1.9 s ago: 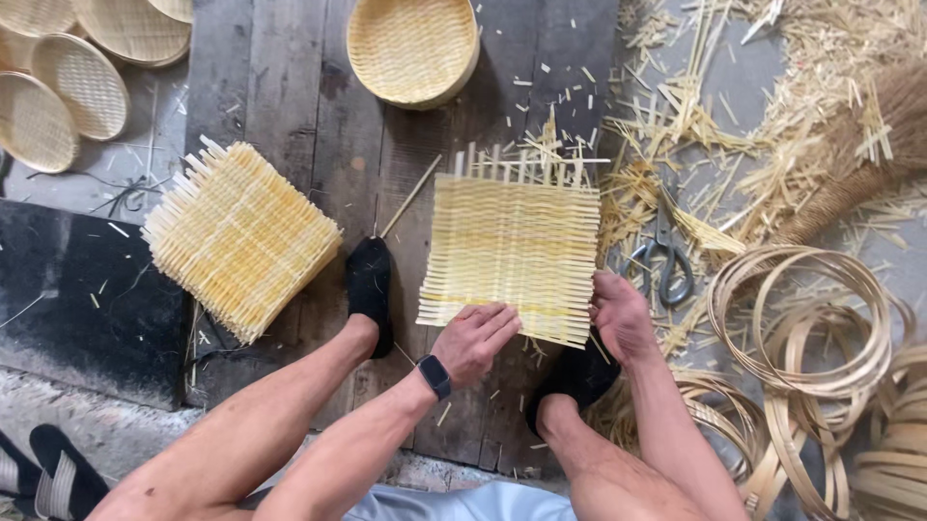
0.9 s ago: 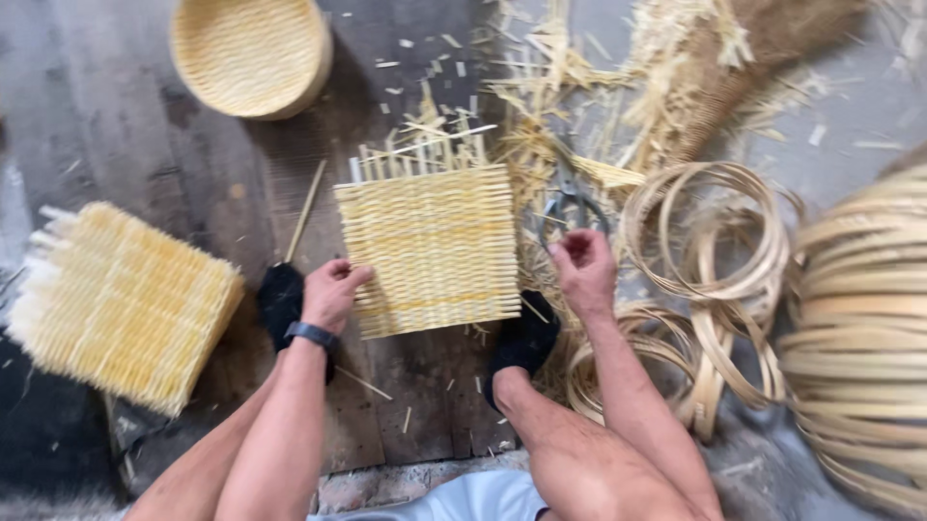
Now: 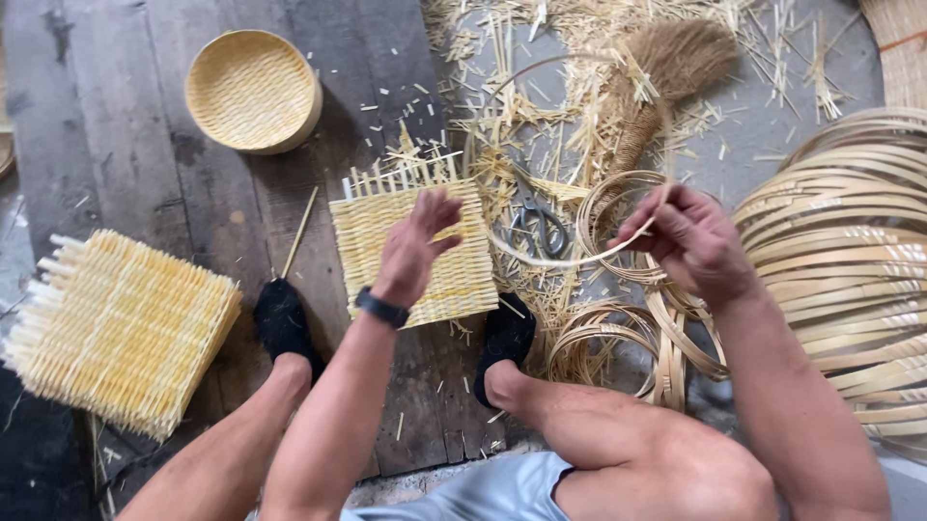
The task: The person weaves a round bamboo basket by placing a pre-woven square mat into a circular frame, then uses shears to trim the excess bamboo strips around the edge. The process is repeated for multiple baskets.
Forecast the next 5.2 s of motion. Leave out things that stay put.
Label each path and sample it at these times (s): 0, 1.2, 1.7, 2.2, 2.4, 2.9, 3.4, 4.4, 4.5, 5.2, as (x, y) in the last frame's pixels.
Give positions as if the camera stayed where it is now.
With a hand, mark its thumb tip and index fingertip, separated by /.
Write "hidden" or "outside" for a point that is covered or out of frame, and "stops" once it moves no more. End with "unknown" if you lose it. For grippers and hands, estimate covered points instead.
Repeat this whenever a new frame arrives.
bamboo hoop: (568, 159) (474, 230) (445, 273) (469, 345) (459, 337) (456, 350) (474, 358) (420, 267) (409, 260) (414, 257)
left hand: (423, 197)/(446, 191) (424, 274)/(439, 256) (421, 271)/(437, 254) (402, 282)/(427, 299) (387, 280)/(415, 303) (398, 282)/(422, 287) (386, 261)/(411, 318) (319, 256)/(338, 277) (309, 258)/(332, 271) (336, 246)/(345, 243)
right hand: (663, 211)/(651, 210) (529, 224)/(509, 231) (500, 224)/(504, 202) (436, 268)/(447, 256) (431, 274)/(445, 259) (417, 315)/(412, 284) (418, 304)/(421, 304) (504, 215)/(476, 237) (496, 222)/(473, 240) (475, 234)/(475, 229)

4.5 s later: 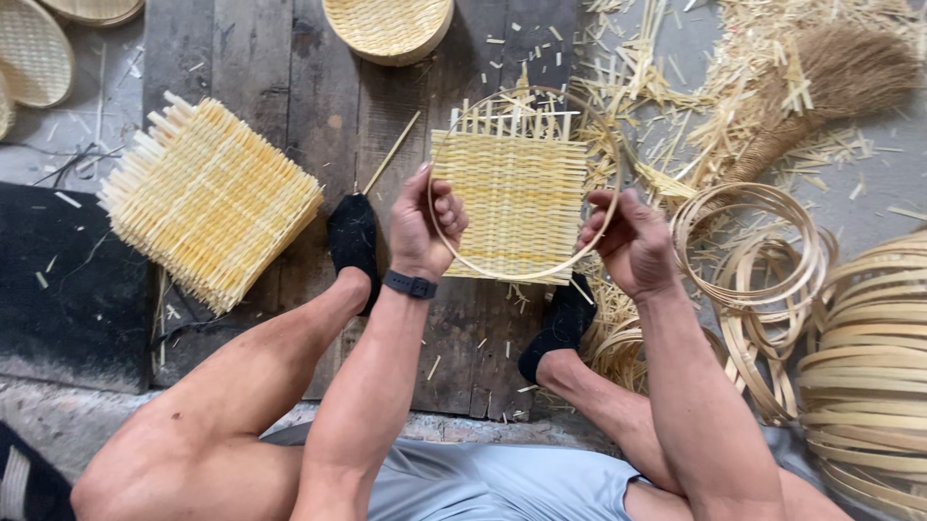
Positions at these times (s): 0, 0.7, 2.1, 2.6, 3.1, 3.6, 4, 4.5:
woven bamboo mat: (507, 200) (507, 200) (507, 200) (507, 200) (516, 168) (512, 164) (497, 170) (500, 193)
bamboo hoop: (524, 200) (514, 202) (491, 231) (483, 230) (497, 214) (494, 211) (483, 210) (480, 223)
left hand: (423, 166)/(443, 186) (440, 165)/(449, 166) (432, 224)/(423, 213) (425, 217)/(418, 207) (496, 151)/(496, 142) (492, 152)/(491, 150) (487, 155)/(482, 159) (477, 149)/(466, 167)
right hand: (631, 189)/(595, 200) (586, 198)/(585, 193) (551, 227)/(556, 223) (547, 223)/(550, 217) (454, 274)/(459, 210) (444, 262)/(452, 213) (506, 159)/(513, 148) (546, 161)/(531, 166)

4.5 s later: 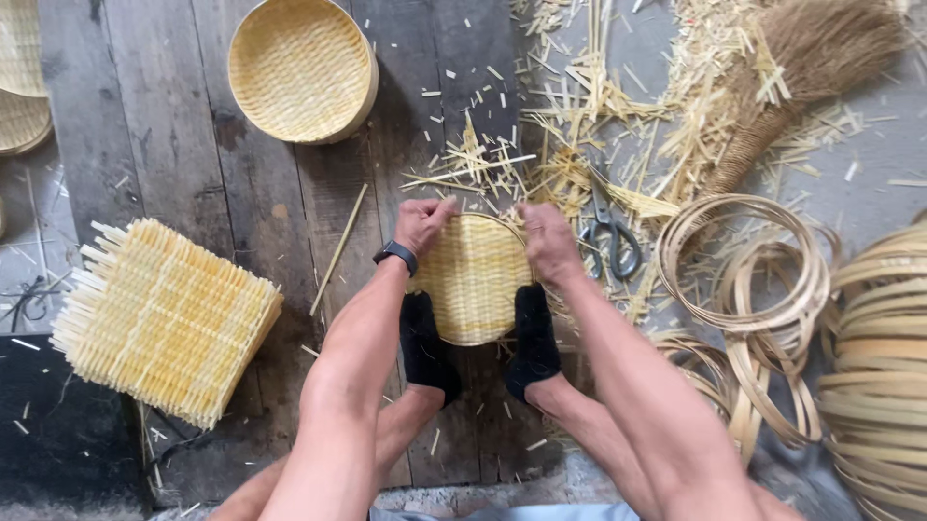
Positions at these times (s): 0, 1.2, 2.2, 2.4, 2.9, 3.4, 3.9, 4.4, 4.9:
woven bamboo mat: (475, 279) (476, 253) (490, 261) (502, 261) (508, 260) (511, 254) (509, 253) (514, 254) (507, 249)
bamboo hoop: (475, 279) (465, 256) (480, 265) (490, 267) (495, 267) (495, 261) (493, 261) (498, 261) (491, 257)
round wooden mold: hidden (466, 253) (482, 261) (493, 262) (497, 263) (498, 259) (495, 261) (499, 261) (492, 257)
gray metal shears: (605, 232) (592, 242) (568, 250) (557, 242) (564, 241) (567, 238) (569, 242) (558, 237) (553, 236)
left hand: (457, 199)/(451, 216) (480, 262)/(438, 211) (515, 275)/(474, 232) (523, 282)/(494, 234) (518, 296)/(521, 243) (525, 280)/(481, 226) (521, 291)/(503, 228) (511, 305)/(526, 240) (529, 271)/(482, 228)
right hand: (528, 207)/(515, 209) (585, 277)/(593, 269) (585, 262)/(598, 252) (570, 256)/(591, 248) (592, 246)/(602, 247) (592, 249)/(607, 243) (590, 249)/(603, 241) (581, 251)/(601, 240) (590, 240)/(596, 234)

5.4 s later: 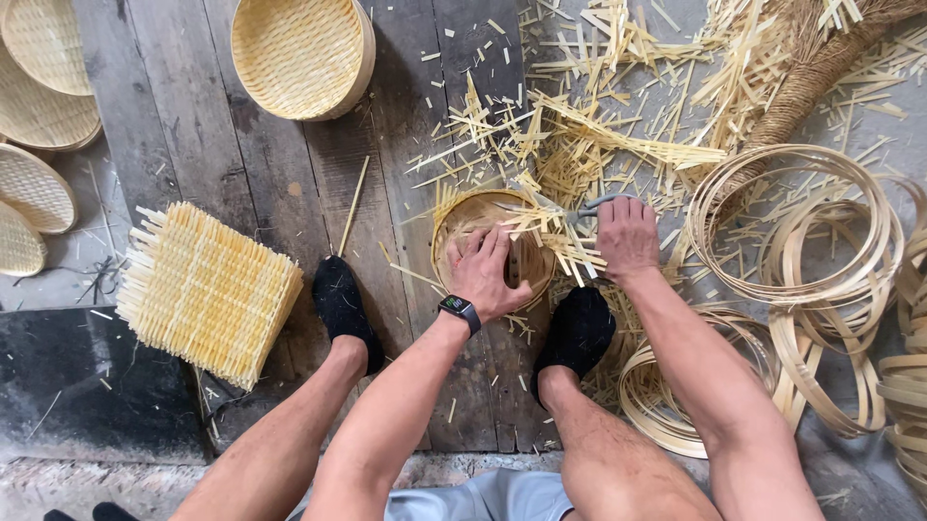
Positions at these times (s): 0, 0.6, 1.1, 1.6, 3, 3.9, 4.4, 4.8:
woven bamboo mat: (494, 252) (490, 257) (489, 254) (492, 255) (497, 267) (504, 266) (503, 270) (506, 253)
bamboo hoop: (494, 252) (490, 257) (489, 254) (492, 255) (497, 267) (504, 266) (503, 270) (506, 253)
gray metal shears: (574, 220) (580, 231) (578, 231) (597, 229) (621, 207) stops
left hand: (523, 283)/(502, 223) (509, 294)/(519, 233) (526, 272)/(503, 232) (516, 292)/(512, 255) (491, 216)/(483, 210) (452, 234)/(446, 236) (452, 246)/(449, 245) (480, 299)/(486, 298)
right hand: (612, 214)/(616, 221) (608, 232)/(615, 233) (605, 223)/(614, 224) (608, 223)/(619, 225) (614, 188)/(616, 183) (555, 277)/(556, 276) (559, 273)/(556, 271) (551, 282)/(549, 287)

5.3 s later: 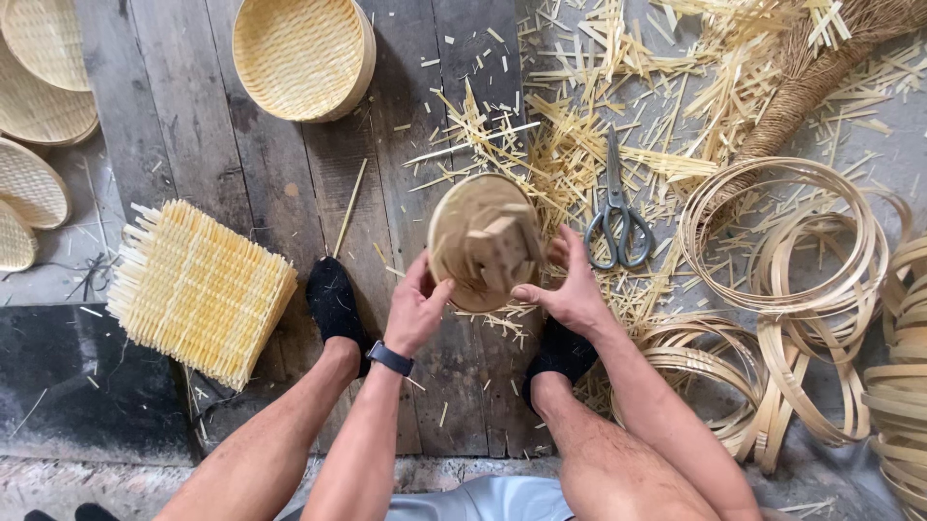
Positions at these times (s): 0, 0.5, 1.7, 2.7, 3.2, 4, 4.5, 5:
woven bamboo mat: (485, 243) (488, 238) (474, 264) (502, 279) (494, 267) (298, 53) (296, 56) (302, 40)
bamboo hoop: (485, 243) (497, 240) (474, 264) (502, 279) (494, 267) (298, 53) (296, 56) (302, 40)
round wooden mold: (490, 246) (525, 250) hidden (429, 255) stops
left hand: (452, 284)/(442, 251) (455, 243)/(461, 220) (413, 207)/(429, 213) (514, 213)/(507, 190) (484, 352)/(501, 320) (309, 120)/(316, 108) (317, 129)/(317, 110) (279, 314)/(205, 269)
right hand: (518, 293)/(564, 230) (512, 278)/(537, 236) (571, 259)/(554, 254) (569, 247)/(551, 246) (587, 249)/(559, 247) (578, 302)/(565, 301) (571, 302)/(559, 300) (562, 295)/(552, 292)

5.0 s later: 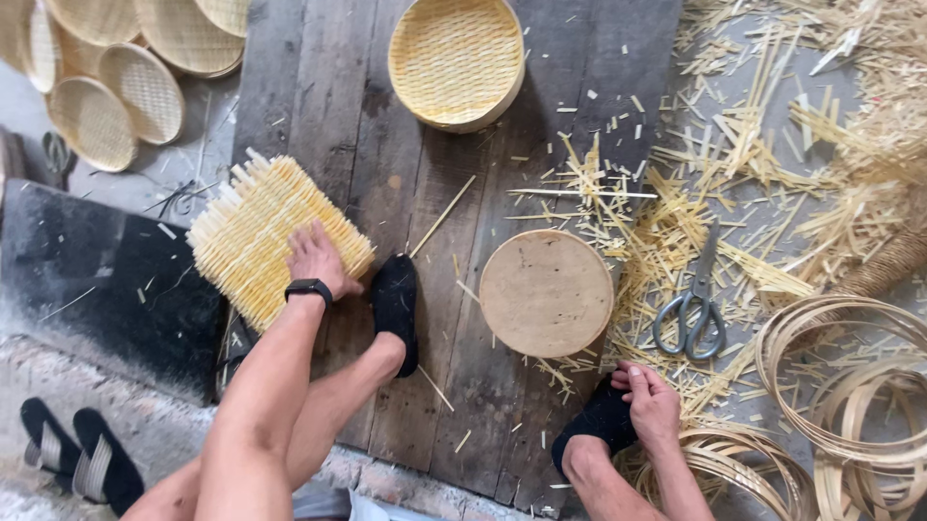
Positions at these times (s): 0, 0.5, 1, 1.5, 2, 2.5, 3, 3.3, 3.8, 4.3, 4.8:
woven bamboo mat: (278, 236) (282, 240) (320, 215) (320, 214) (381, 160) (572, 289) (589, 287) (594, 302) stops
small stack of woven mats: (278, 239) (288, 239) (326, 217) (350, 220) stops
bamboo hoop: hidden hidden hidden hidden hidden hidden outside outside outside (723, 439) (651, 421)
left hand: (357, 289)/(311, 224) (340, 297)/(301, 246) (373, 258)/(359, 235) (270, 260)/(274, 265) (303, 200)/(285, 179) (495, 279)/(490, 269) (515, 282)/(508, 268) (507, 275)/(470, 248) (480, 260)/(442, 233) (612, 289)/(644, 311) (566, 282)/(568, 311)
right hand: (634, 369)/(622, 362) (634, 369)/(626, 361) (638, 368)/(631, 362) (636, 368)/(629, 361) (647, 348)/(634, 339) (624, 313)/(636, 294) (694, 320)/(718, 304) (813, 406)/(834, 403) outside outside/(879, 431) (819, 353)/(782, 386)

